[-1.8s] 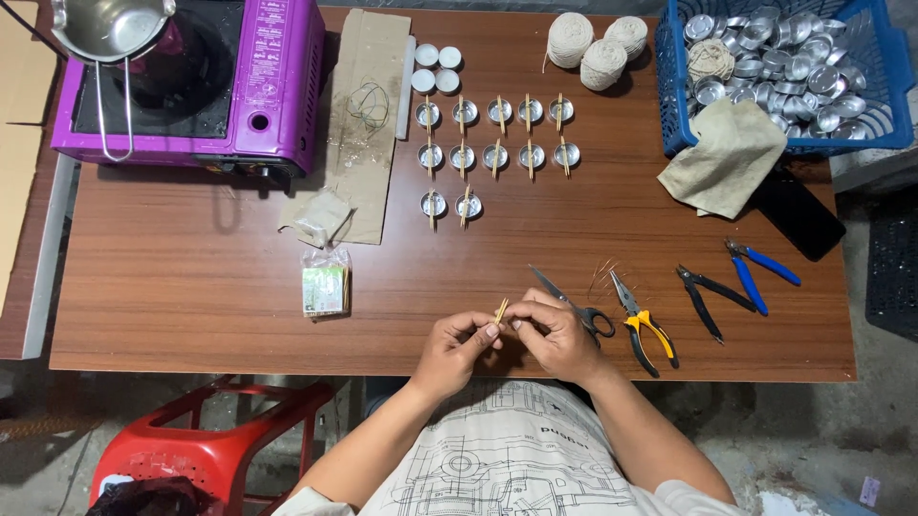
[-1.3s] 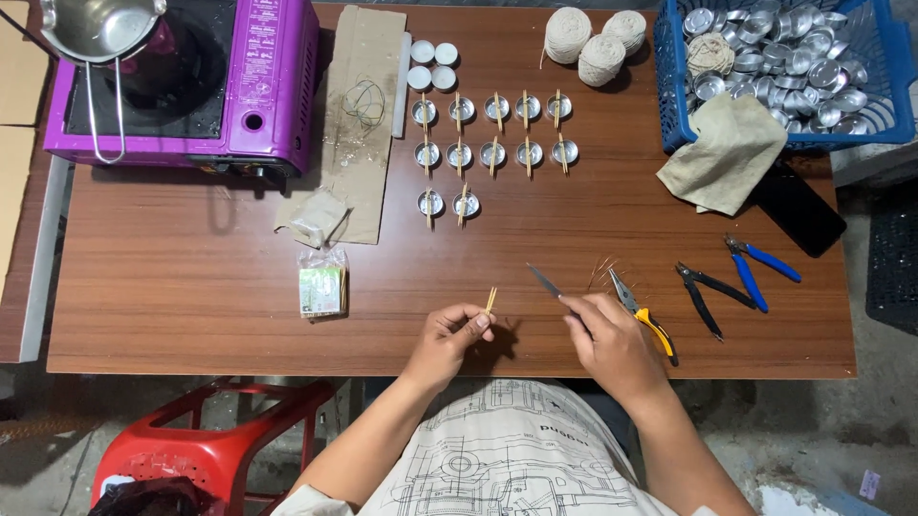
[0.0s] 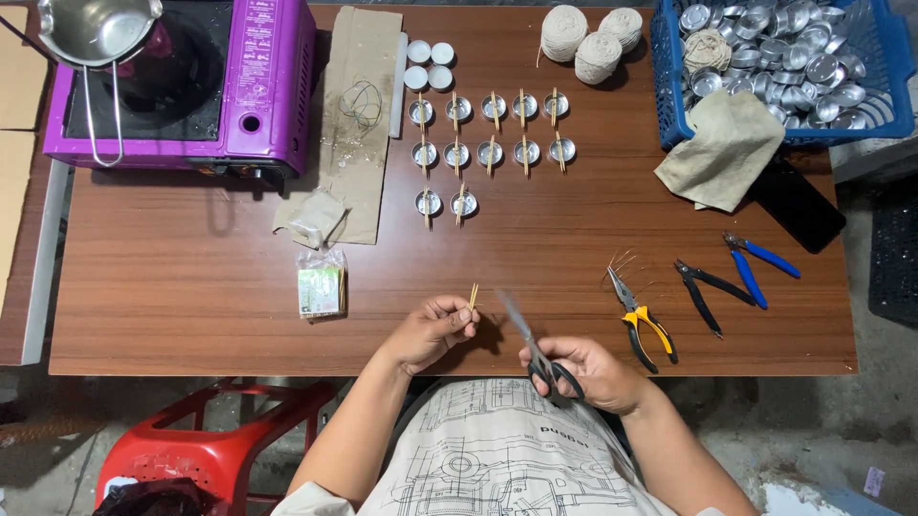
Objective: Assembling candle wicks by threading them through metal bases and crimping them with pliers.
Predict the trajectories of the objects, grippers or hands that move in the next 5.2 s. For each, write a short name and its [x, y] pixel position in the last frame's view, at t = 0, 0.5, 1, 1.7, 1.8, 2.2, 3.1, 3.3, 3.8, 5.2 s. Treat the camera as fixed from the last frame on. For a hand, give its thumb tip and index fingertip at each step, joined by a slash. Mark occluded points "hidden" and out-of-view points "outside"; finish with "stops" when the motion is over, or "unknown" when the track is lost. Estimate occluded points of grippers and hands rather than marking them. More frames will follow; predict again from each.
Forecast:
pair of thin wooden sticks: [473, 300] [472, 300] [473, 301] [472, 300] [472, 300] [472, 300] [470, 296] [476, 294] [483, 302] [489, 313]
black-handled scissors: [535, 353] [522, 358] [520, 359] [518, 356] [518, 356] [518, 356] [527, 338] [543, 314] [536, 301] [530, 303]
left hand: [472, 310]/[477, 313] [470, 311]/[474, 316] [471, 311]/[475, 316] [470, 309]/[474, 314] [470, 309]/[474, 314] [469, 310]/[474, 314] [469, 307]/[472, 311] [471, 305]/[473, 300] [467, 306]/[470, 307] [480, 320]/[471, 296]
right hand: [551, 387]/[526, 350] [542, 387]/[517, 362] [537, 384]/[518, 369] [527, 385]/[517, 364] [529, 384]/[516, 365] [527, 384]/[512, 366] [522, 364]/[523, 330] [549, 339]/[543, 318] [544, 327]/[541, 313] [505, 319]/[500, 325]

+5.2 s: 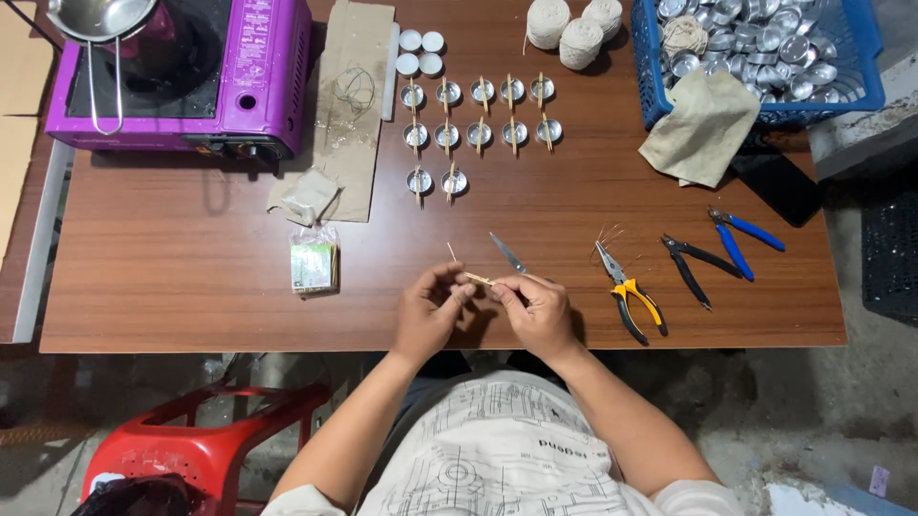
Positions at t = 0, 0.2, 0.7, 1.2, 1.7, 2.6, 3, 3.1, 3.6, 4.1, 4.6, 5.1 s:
left hand: [472, 289]/[463, 266] [477, 297]/[470, 285] [492, 370]/[495, 371] [478, 403]/[479, 398] [474, 416]/[478, 402] [484, 406]/[485, 398] [488, 389]/[488, 386] [488, 384]/[489, 383] [478, 348]/[491, 342] [490, 300]/[495, 295] [477, 298]/[481, 300] [477, 298]/[480, 303]
right hand: [495, 282]/[491, 289] [490, 283]/[486, 292] [493, 285]/[487, 288] [491, 291]/[485, 293] [492, 289]/[487, 294] [494, 285]/[489, 289] [497, 289]/[491, 293] [497, 290]/[490, 295] [498, 292]/[493, 296] [495, 292]/[488, 300] [482, 302]/[471, 302] [479, 307]/[472, 315]

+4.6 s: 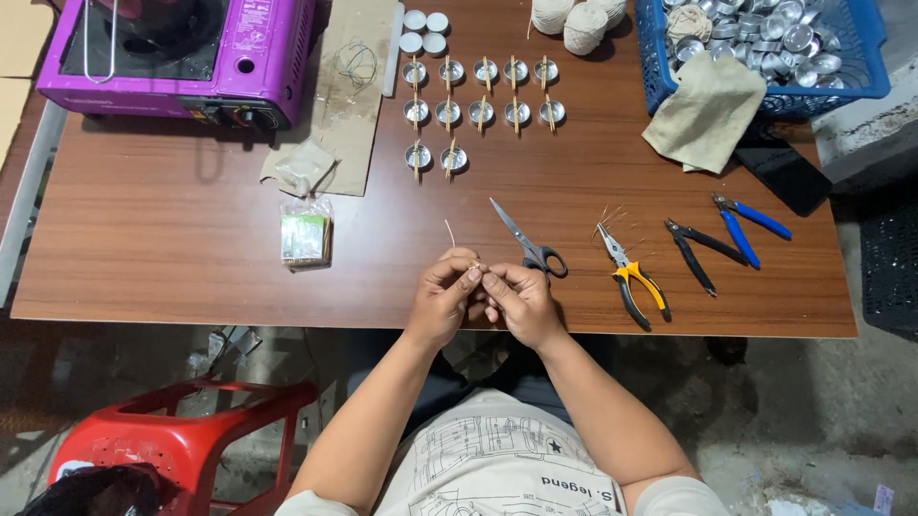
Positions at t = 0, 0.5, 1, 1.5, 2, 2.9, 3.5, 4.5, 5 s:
thin copper wire: [610, 216] [610, 216] [610, 216] [610, 216] [610, 216] [610, 216] [588, 216] [632, 202] [615, 257]
right hand: [483, 274]/[472, 275] [480, 279]/[473, 288] [487, 271]/[478, 278] [488, 286]/[483, 285] [611, 284]/[630, 270] [667, 241]/[658, 230] [582, 222]/[604, 238] [642, 222]/[627, 219] [616, 270]/[597, 266]

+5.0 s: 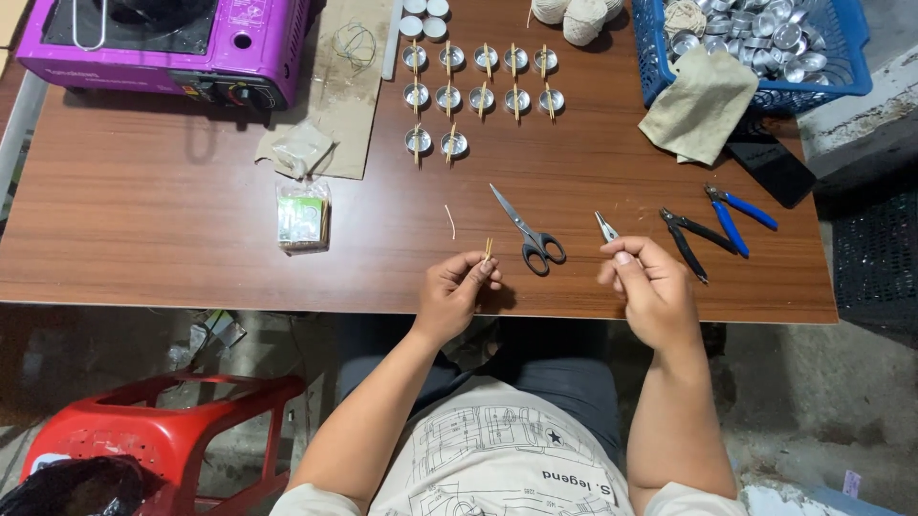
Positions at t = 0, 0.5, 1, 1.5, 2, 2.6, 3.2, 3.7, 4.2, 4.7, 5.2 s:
pair of thin wooden sticks: [488, 252] [496, 256] [508, 263] [513, 270] [515, 281] [517, 279] [513, 275] [515, 286] [514, 287] [514, 281] [519, 292]
thin copper wire: [617, 244] [568, 247] [563, 233] [567, 245] [570, 240] [569, 239] [569, 236] [573, 237] stops
left hand: [488, 262]/[496, 261] [493, 267]/[501, 265] [504, 272]/[509, 272] [508, 276]/[516, 275] [511, 281]/[518, 285] [507, 284]/[513, 288] [504, 277]/[517, 273] [506, 285]/[514, 293] [509, 287]/[513, 298] [501, 283]/[507, 288] [507, 291]/[506, 305]
right hand: [620, 255]/[601, 252] [573, 257]/[548, 249] [543, 261]/[539, 238] [519, 275]/[518, 267] [526, 282]/[508, 273] [522, 281]/[512, 280] [519, 277]/[516, 285] [520, 274]/[515, 280] [523, 280]/[525, 288] stops

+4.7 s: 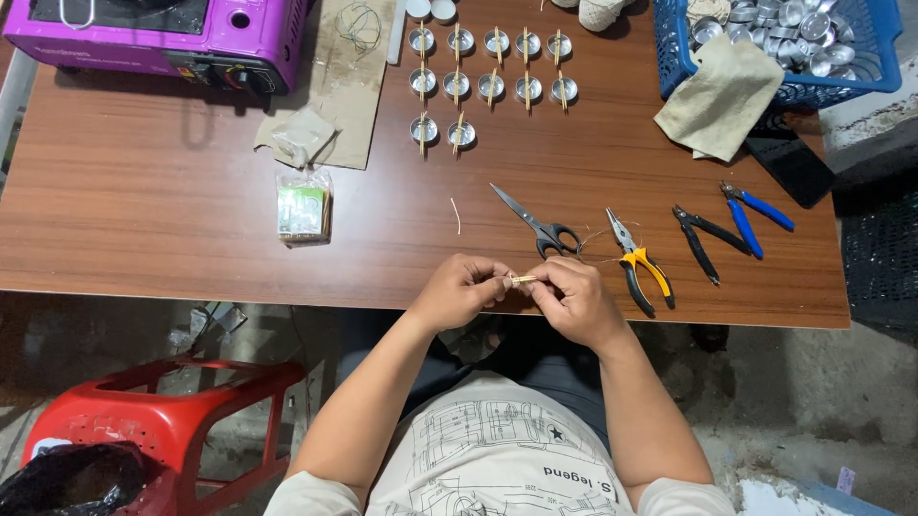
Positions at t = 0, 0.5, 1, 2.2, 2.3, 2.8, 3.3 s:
pair of thin wooden sticks: [521, 280] [525, 292] [521, 271] [520, 288] [520, 282] [509, 263] [505, 260]
left hand: [507, 282]/[513, 287] [513, 289]/[511, 304] [508, 273]/[514, 282] [510, 288]/[515, 296] [508, 284]/[511, 292] [499, 267]/[506, 270] [497, 265]/[504, 264]
right hand: [528, 280]/[525, 287] [531, 280]/[531, 288] [526, 278]/[523, 283] [529, 273]/[524, 279] [531, 272]/[526, 276] [544, 283]/[534, 272] [552, 263]/[550, 258]

